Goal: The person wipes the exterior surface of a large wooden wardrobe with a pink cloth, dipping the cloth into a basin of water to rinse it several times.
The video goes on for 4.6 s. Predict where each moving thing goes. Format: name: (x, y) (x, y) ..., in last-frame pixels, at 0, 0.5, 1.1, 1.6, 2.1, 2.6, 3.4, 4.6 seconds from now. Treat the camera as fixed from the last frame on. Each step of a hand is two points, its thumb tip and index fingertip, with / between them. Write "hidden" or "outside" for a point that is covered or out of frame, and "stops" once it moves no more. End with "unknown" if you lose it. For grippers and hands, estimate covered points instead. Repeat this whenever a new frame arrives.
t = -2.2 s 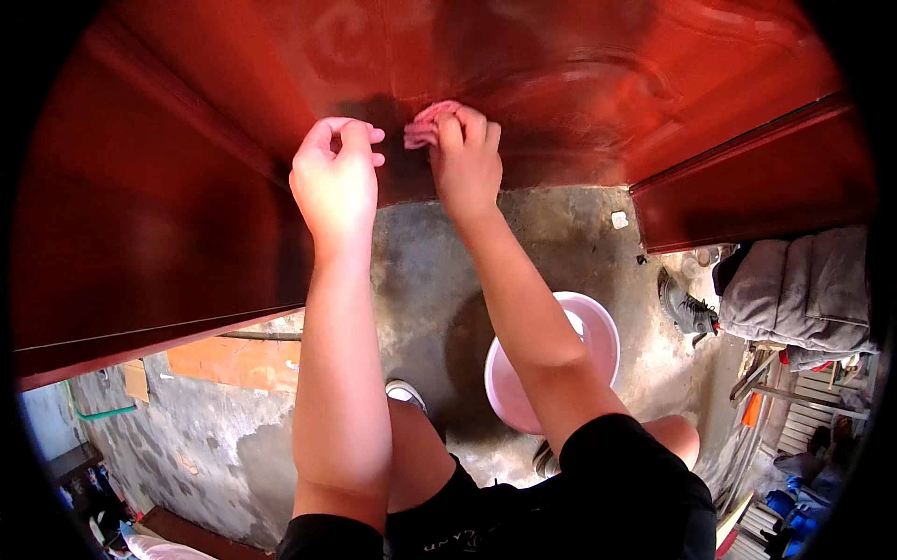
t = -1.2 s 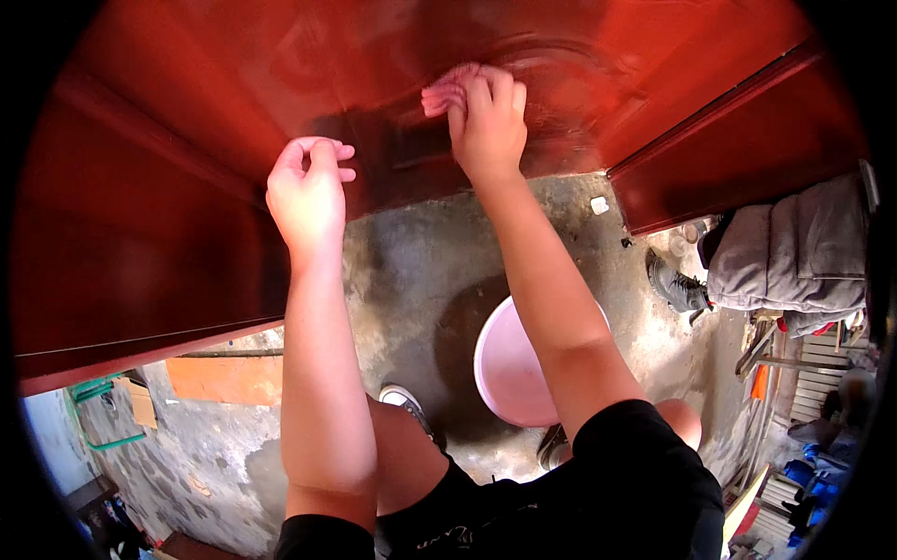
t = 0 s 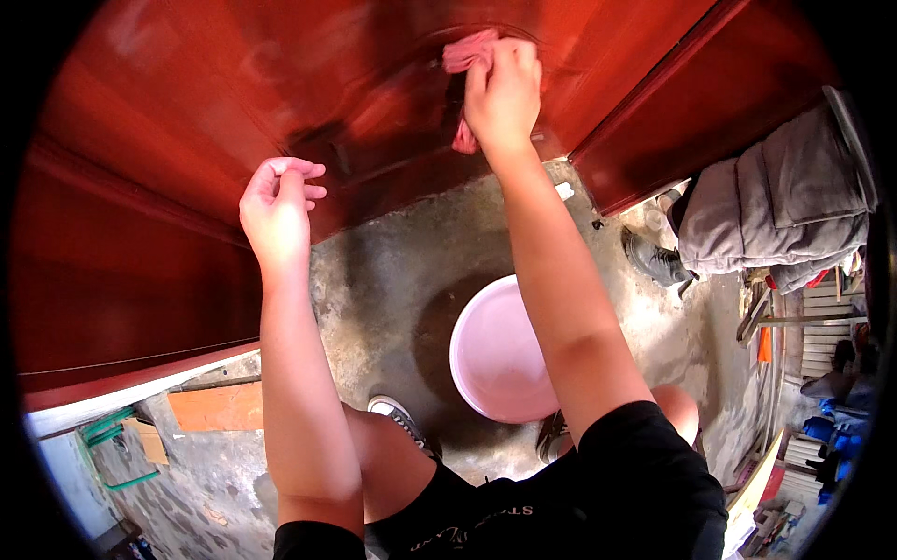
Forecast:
pink cloth: (468, 59) (501, 64) (530, 69) (527, 90) (550, 104) (533, 114) (519, 131) (524, 160)
right hand: (479, 63)/(487, 51) (505, 64)/(518, 56) (539, 68)/(551, 66) (538, 84)/(548, 83) (576, 83)/(581, 82) (552, 91)/(561, 92) (553, 94)/(563, 101) (539, 131)/(550, 133)

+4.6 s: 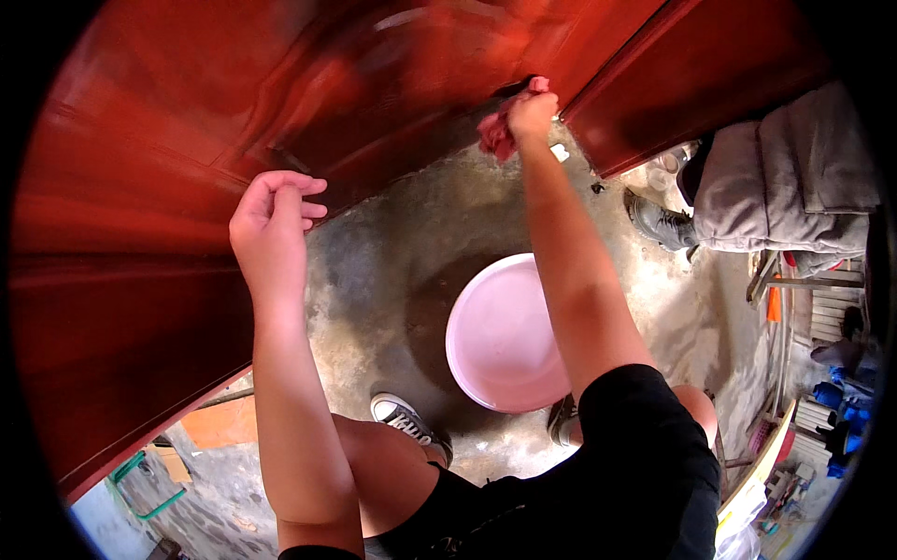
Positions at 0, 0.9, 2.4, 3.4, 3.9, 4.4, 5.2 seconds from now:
pink cloth: (502, 126) (454, 143) (410, 156) (368, 183) (360, 206) (314, 214) (306, 222)
left hand: (289, 185)/(306, 181) (288, 182)/(307, 178) (288, 179)/(307, 175) (275, 237)/(274, 246) (261, 239)/(262, 247) (249, 244)/(251, 253) (234, 249)/(243, 253)
right hand: (516, 93)/(528, 93) (495, 102)/(498, 103) (441, 116)/(428, 112) (377, 142)/(359, 152) (358, 158)/(341, 172) (319, 172)/(301, 186) (291, 197)/(305, 186)

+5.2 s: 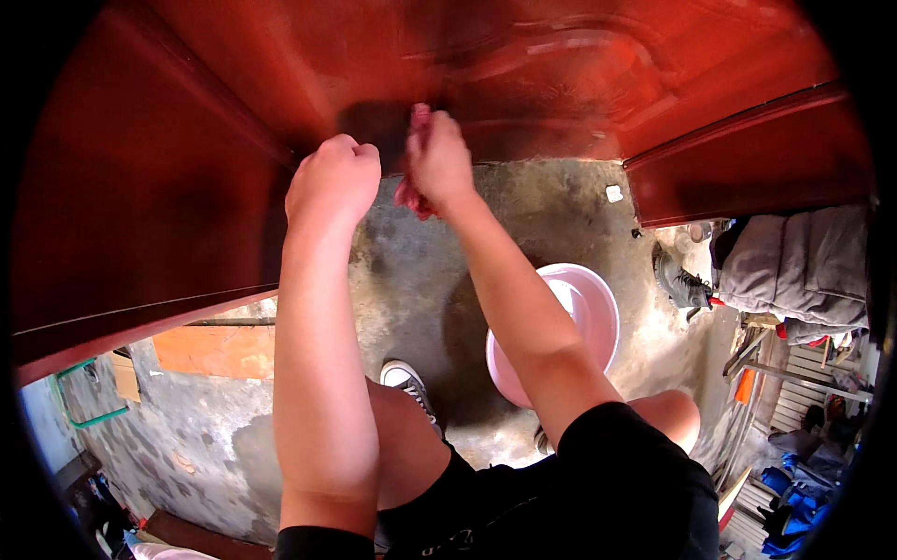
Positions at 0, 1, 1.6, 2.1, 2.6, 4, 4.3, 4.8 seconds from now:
pink cloth: (416, 161) (485, 106) (637, 114) (576, 88) (443, 112) (607, 92) (618, 97) (591, 45)
left hand: (357, 150)/(352, 161) (364, 139)/(353, 151) (392, 144)/(379, 153) (376, 148)/(378, 162) (353, 145)/(360, 154) (367, 114)/(375, 119) (340, 120)/(355, 126) (396, 116)/(407, 123)
right hand: (414, 131)/(428, 129) (522, 45)/(509, 52) (670, 101)/(658, 90) (606, 40)/(594, 47) (484, 56)/(466, 66) (633, 55)/(626, 49) (636, 67)/(615, 56) (606, 75)/(604, 47)

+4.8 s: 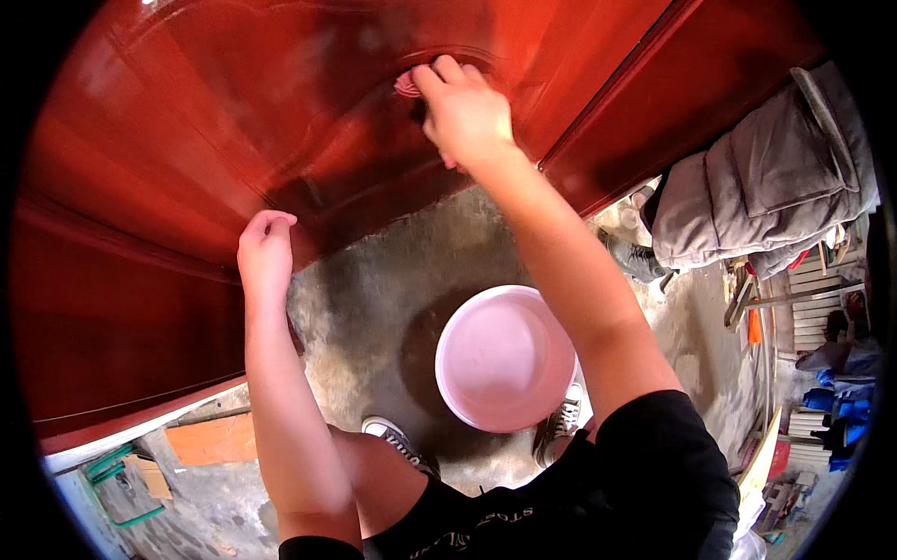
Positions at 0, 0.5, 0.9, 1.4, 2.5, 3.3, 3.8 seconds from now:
pink cloth: (413, 88) (441, 80) (477, 92) (491, 123) (491, 168) (479, 165) (466, 167)
left hand: (279, 221)/(292, 222) (307, 219)/(313, 223) (324, 223)/(327, 225) (317, 230)/(320, 234) (336, 242)/(345, 246) (311, 242)/(324, 247) (322, 250)/(332, 255)
right hand: (440, 108)/(426, 84) (459, 100)/(449, 82) (491, 109)/(486, 95) (500, 109)/(498, 97) (512, 134)/(517, 136) (507, 137)/(498, 139) (491, 140)/(478, 143)

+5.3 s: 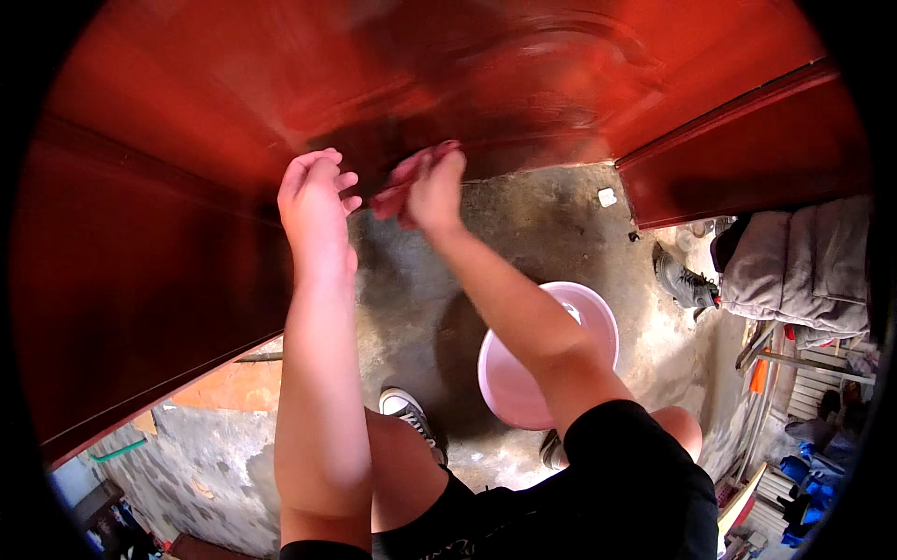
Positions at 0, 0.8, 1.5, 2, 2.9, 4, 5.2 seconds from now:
pink cloth: (405, 183) (394, 187) (372, 161) (561, 84) (611, 128) (436, 175) (543, 208)
left hand: (331, 160)/(337, 154) (319, 161)/(323, 154) (310, 156)/(313, 151) (312, 153)/(308, 140) (380, 142)/(382, 135) (300, 139)/(298, 131) (538, 220)/(511, 170)
right hand: (426, 154)/(417, 164) (401, 163)/(406, 163) (385, 114)/(395, 115) (602, 58)/(591, 41) (635, 103)/(636, 102) (465, 140)/(459, 141) (560, 182)/(563, 157)

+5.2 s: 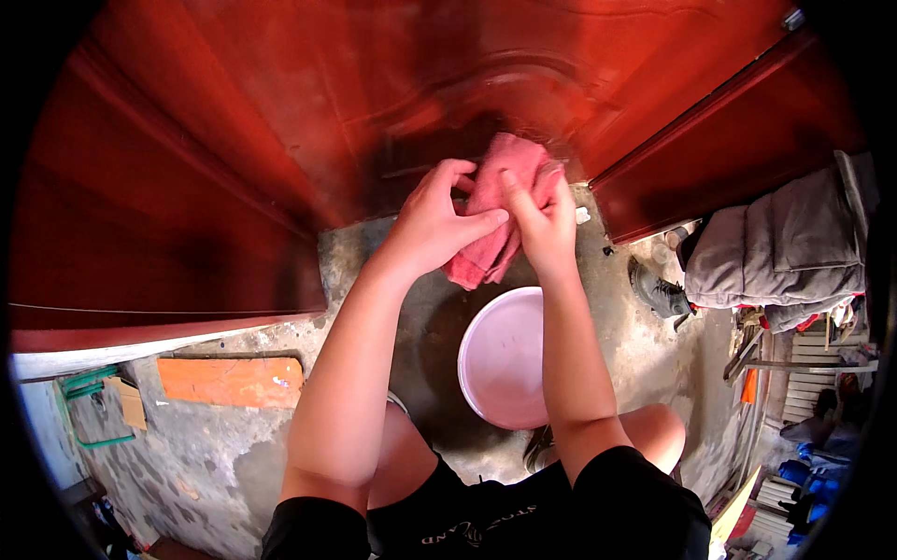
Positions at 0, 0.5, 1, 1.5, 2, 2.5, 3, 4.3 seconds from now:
pink cloth: (499, 203) (442, 140) (440, 140) (395, 160) (366, 169) (390, 171) (415, 161) (628, 140)
left hand: (494, 212)/(474, 176) (406, 162)/(404, 155) (356, 151)/(368, 148) (318, 152)/(329, 149) (317, 154)/(326, 150) (352, 142)/(379, 151) (334, 140)/(363, 151) (393, 141)/(413, 157)
right hand: (511, 180)/(515, 163) (461, 80)/(487, 87) (456, 94)/(481, 96) (411, 117)/(430, 119) (389, 125)/(405, 130) (405, 126)/(392, 132) (433, 105)/(427, 112) (644, 117)/(627, 109)

